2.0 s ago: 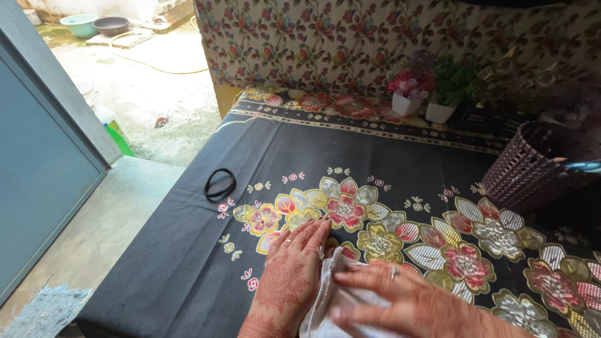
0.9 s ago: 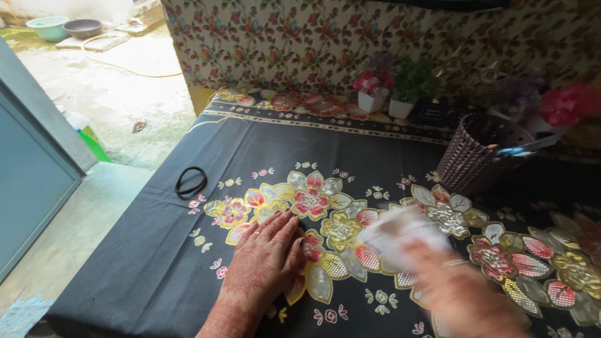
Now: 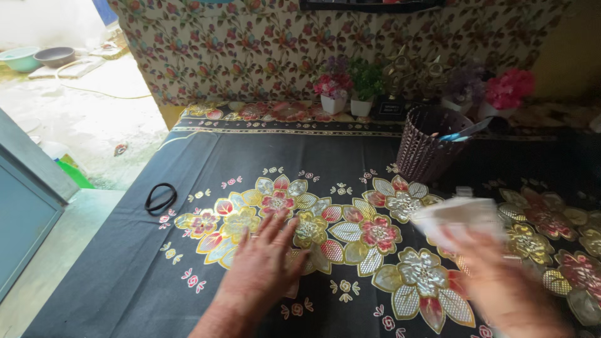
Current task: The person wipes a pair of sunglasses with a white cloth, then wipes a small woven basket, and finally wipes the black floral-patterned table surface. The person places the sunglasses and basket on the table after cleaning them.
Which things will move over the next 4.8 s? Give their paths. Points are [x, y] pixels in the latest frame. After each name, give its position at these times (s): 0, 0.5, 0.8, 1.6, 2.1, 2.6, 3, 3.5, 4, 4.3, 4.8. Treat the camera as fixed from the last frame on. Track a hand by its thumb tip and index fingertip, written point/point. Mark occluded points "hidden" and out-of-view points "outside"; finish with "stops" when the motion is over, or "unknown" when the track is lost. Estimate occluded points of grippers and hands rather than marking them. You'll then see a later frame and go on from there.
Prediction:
white cloth: [457, 222] [399, 257] [479, 242] [479, 242] [485, 260] outside [481, 233] [419, 211] [327, 213] [328, 168] [278, 155]
left hand: [307, 255]/[295, 214] [364, 267]/[355, 230] [360, 267]/[350, 229] [357, 269]/[352, 232] [429, 261]/[418, 224] [445, 269]/[427, 225] [424, 264]/[408, 221] [315, 218]/[292, 182] [290, 209]/[281, 188] [283, 198]/[270, 178] [256, 185]/[244, 165]
right hand: [463, 271]/[448, 232] [399, 317]/[385, 286] [464, 297]/[467, 284] [465, 298]/[465, 256] [466, 309]/[471, 274] outside [477, 278]/[466, 233] [413, 264]/[404, 217] [340, 264]/[318, 234] [316, 213]/[307, 180] [269, 193]/[263, 165]

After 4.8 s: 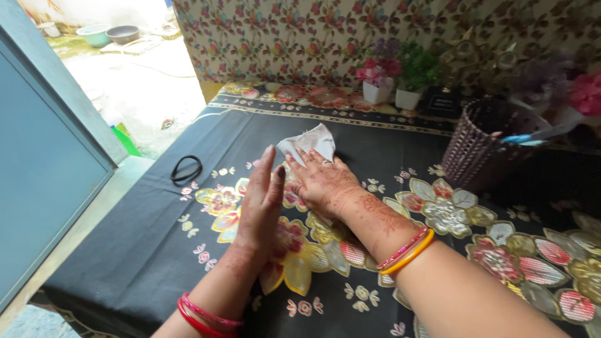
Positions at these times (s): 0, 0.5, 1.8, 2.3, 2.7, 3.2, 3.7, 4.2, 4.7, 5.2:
white cloth: [309, 145] [305, 133] [268, 91] [218, 122] [248, 99] [221, 100] [242, 132] [219, 174] [226, 184] [311, 136]
left hand: [281, 173]/[271, 151] [223, 162]/[200, 142] [169, 118]/[172, 120] [170, 119]/[172, 123] [171, 119]/[173, 123] [172, 118]/[173, 124] [182, 118]/[180, 124] [192, 118]/[189, 123] stops
right hand: [295, 184]/[292, 154] [284, 167]/[286, 141] [249, 113]/[255, 95] [212, 158]/[204, 137] [241, 128]/[236, 111] [206, 121]/[204, 110] [245, 164]/[237, 145] [247, 180]/[222, 155] [230, 201]/[229, 171] [300, 160]/[301, 141]

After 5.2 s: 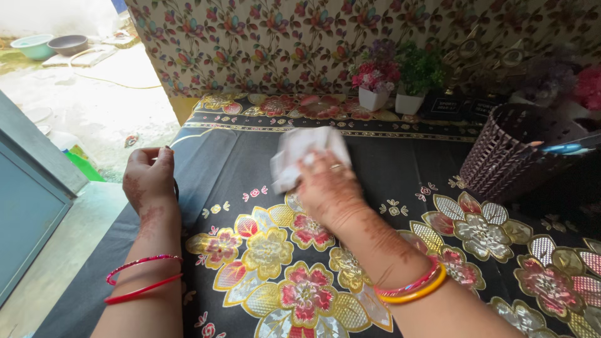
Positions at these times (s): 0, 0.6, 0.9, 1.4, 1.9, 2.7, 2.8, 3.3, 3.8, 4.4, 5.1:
white cloth: [308, 156] [284, 160] [211, 227] [215, 221] [235, 194] [220, 207] [266, 167] [219, 206] [216, 219] [213, 220] [221, 207]
right hand: [298, 185]/[297, 162] [270, 195]/[264, 169] [218, 271]/[199, 238] [221, 269]/[207, 236] [240, 250]/[232, 223] [225, 244]/[221, 211] [259, 209]/[261, 186] [227, 238]/[215, 217] [216, 264]/[203, 239] [217, 261]/[205, 238] [226, 243]/[213, 222]

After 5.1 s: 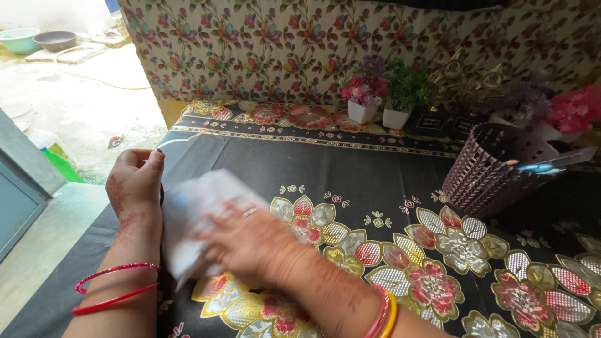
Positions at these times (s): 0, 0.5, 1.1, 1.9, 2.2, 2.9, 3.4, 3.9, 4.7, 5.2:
white cloth: [207, 216] [200, 230] [200, 225] [265, 176] [208, 223] [212, 210] [220, 214] [257, 179] [226, 200] [203, 227]
right hand: [209, 252]/[197, 231] [198, 274]/[185, 250] [206, 266]/[193, 247] [255, 208]/[251, 188] [208, 263]/[199, 239] [243, 194]/[224, 185] [224, 247]/[229, 219] [263, 209]/[247, 189] [220, 236]/[208, 229] [209, 279]/[199, 261]

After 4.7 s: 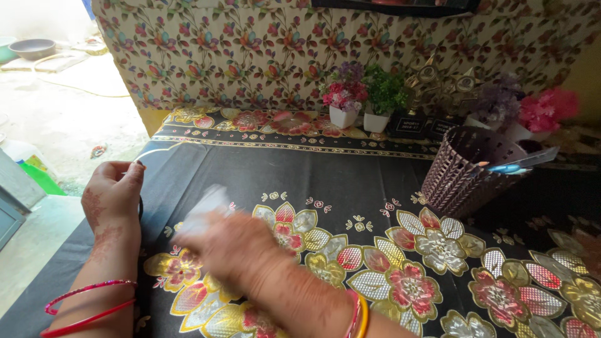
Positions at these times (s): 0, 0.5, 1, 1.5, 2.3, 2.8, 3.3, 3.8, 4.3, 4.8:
white cloth: [203, 213] [181, 241] [152, 252] [158, 228] [108, 256] [91, 259] [166, 181] [199, 225] [223, 290] [351, 271]
left hand: [139, 165]/[132, 173] [138, 167]/[132, 173] [133, 166]/[128, 173] [107, 203]/[106, 202] [24, 309]/[16, 299] [17, 316]/[8, 301] [25, 312]/[16, 300] [32, 314]/[21, 301] [25, 316]/[19, 303] [92, 308]/[81, 289]
right hand: [198, 250]/[186, 244] [188, 295]/[177, 277] [167, 319]/[143, 305] [172, 273]/[143, 258] [145, 301]/[94, 293] [144, 290]/[80, 290] [167, 208]/[155, 203] [201, 267]/[172, 248] [236, 335]/[196, 309] [346, 333]/[316, 301]

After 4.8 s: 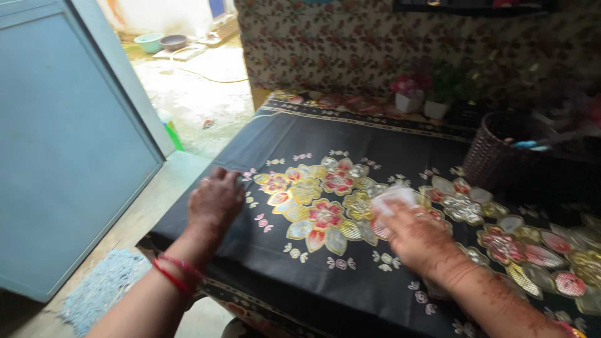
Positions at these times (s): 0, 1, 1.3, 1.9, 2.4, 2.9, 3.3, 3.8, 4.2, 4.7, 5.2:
white cloth: [394, 200] [442, 246] [528, 268] [587, 280] [376, 261] outside [390, 243] [552, 277] [489, 286] [508, 282] [336, 228]
left hand: [241, 186]/[235, 177] [342, 224]/[340, 213] [342, 224]/[341, 214] [344, 227]/[342, 214] [341, 227]/[341, 211] [342, 225]/[342, 211] [339, 225]/[339, 212] [344, 222]/[344, 213] [321, 220]/[324, 207] [537, 293]/[522, 242] [344, 205]/[329, 202]
right hand: [382, 237]/[366, 215] [439, 287]/[427, 251] [502, 301]/[500, 267] [566, 315]/[555, 276] [368, 312]/[362, 282] outside [390, 285]/[378, 261] [514, 304]/[516, 267] [558, 280]/[560, 242] [549, 303]/[564, 263] [540, 307]/[550, 268]

